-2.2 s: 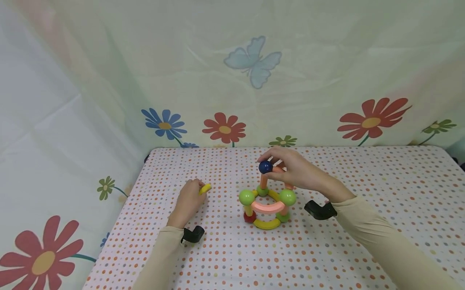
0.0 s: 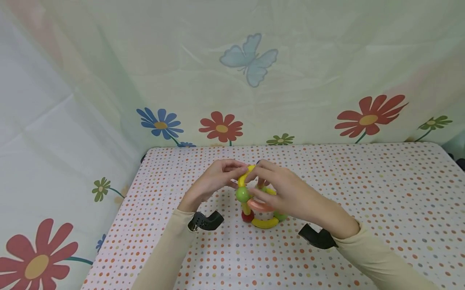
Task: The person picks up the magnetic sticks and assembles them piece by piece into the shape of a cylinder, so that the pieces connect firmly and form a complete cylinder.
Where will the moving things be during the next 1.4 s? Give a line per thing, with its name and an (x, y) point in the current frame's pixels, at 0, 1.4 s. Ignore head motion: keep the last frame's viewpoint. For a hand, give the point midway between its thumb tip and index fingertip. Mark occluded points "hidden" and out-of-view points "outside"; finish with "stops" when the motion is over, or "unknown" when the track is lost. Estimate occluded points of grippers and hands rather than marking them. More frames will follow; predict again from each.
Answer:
left hand: (256, 170) (262, 217)
right hand: (259, 191) (288, 212)

